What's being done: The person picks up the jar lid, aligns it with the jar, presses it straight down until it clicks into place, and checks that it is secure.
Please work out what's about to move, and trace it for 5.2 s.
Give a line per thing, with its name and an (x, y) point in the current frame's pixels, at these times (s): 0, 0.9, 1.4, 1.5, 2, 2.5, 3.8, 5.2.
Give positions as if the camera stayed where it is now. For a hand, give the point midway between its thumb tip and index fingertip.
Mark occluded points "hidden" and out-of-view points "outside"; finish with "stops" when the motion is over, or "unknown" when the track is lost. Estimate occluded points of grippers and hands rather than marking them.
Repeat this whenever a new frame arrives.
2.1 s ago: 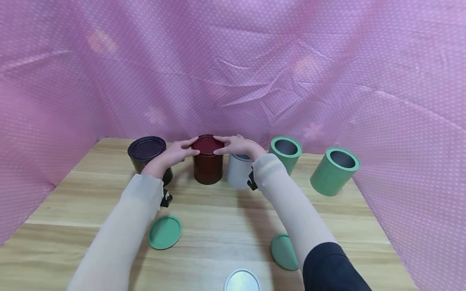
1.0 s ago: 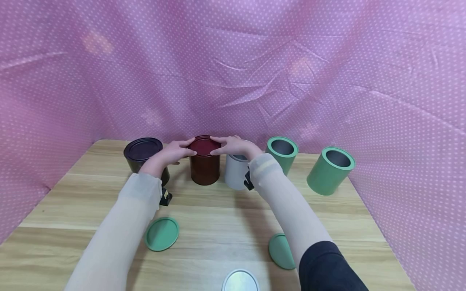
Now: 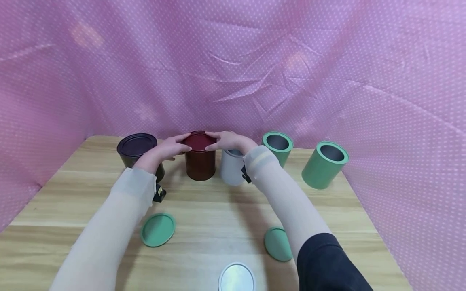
left hand: (188, 140) (190, 137) (210, 167) (213, 173) (222, 215) (225, 249) (236, 281) (234, 275)
right hand: (202, 140) (226, 142) (246, 170) (249, 178) (252, 215) (249, 250) (253, 280) (251, 275)

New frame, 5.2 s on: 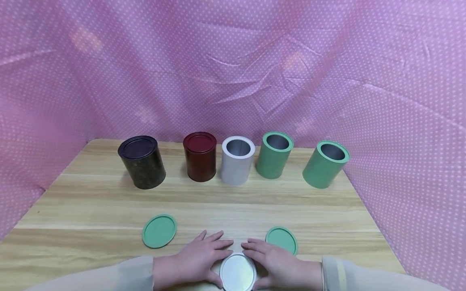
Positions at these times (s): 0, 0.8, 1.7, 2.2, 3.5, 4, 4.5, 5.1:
white jar lid: (238, 273) (238, 230) (239, 195) (239, 170) (238, 139) (239, 140) (238, 143) (238, 147)
left hand: (227, 268) (225, 226) (225, 192) (226, 170) (226, 138) (226, 138) (225, 142) (227, 145)
right hand: (243, 268) (244, 226) (246, 190) (249, 168) (246, 138) (246, 138) (245, 143) (245, 145)

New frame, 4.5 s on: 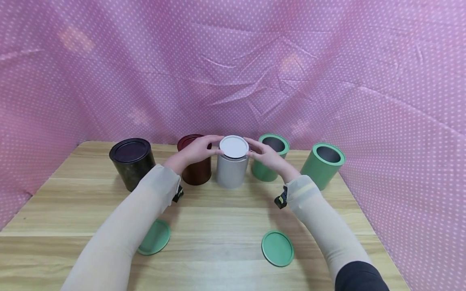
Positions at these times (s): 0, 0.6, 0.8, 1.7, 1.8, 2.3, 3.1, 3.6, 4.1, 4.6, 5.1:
left hand: (221, 145) (222, 148) (222, 149) (223, 151) (224, 151) (223, 148) (220, 155) (222, 157) (226, 149) (239, 155) (263, 185)
right hand: (241, 146) (241, 148) (241, 149) (240, 151) (240, 151) (239, 149) (239, 149) (240, 150) (240, 149) (253, 156) (276, 174)

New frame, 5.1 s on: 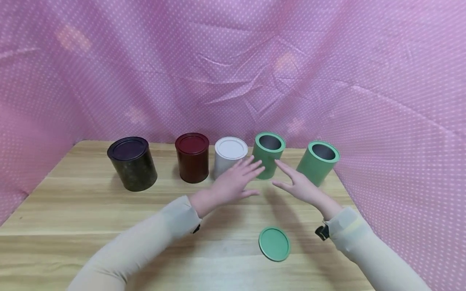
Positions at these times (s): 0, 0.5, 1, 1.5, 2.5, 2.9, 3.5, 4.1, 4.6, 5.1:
green jar lid: (275, 244) (275, 244) (275, 244) (275, 244) (274, 243) (274, 243) (273, 238) (273, 228) (273, 208) (274, 190)
left hand: (258, 180) (268, 207) (268, 228) (266, 239) (262, 241) (262, 241) (261, 235) (263, 228) (264, 205) (263, 187)
right hand: (270, 170) (278, 194) (281, 219) (282, 237) (277, 241) (275, 241) (275, 235) (276, 226) (277, 207) (278, 190)

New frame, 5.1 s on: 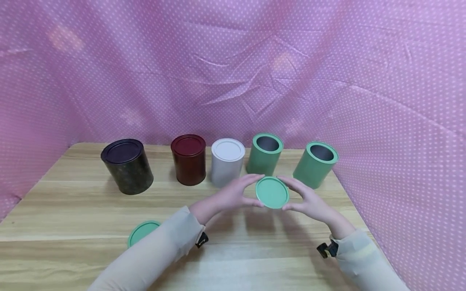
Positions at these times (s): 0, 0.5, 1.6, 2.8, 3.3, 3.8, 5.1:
green jar lid: (272, 192) (275, 167) (268, 136) (268, 140) (265, 141) stops
left hand: (261, 189) (262, 164) (258, 133) (257, 138) (256, 139) stops
right hand: (276, 192) (278, 168) (273, 136) (271, 140) (270, 140) stops

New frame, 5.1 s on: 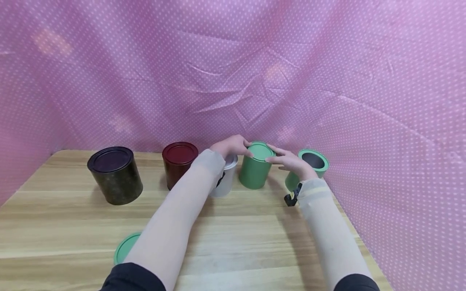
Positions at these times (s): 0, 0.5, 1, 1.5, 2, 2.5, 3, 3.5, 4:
left hand: (249, 151) (249, 150) (250, 151) (250, 150) (247, 139) (205, 145) (149, 174) (129, 216) (129, 243)
right hand: (263, 151) (262, 151) (264, 152) (264, 151) (263, 139) (235, 147) (185, 185) (152, 223) (154, 242)

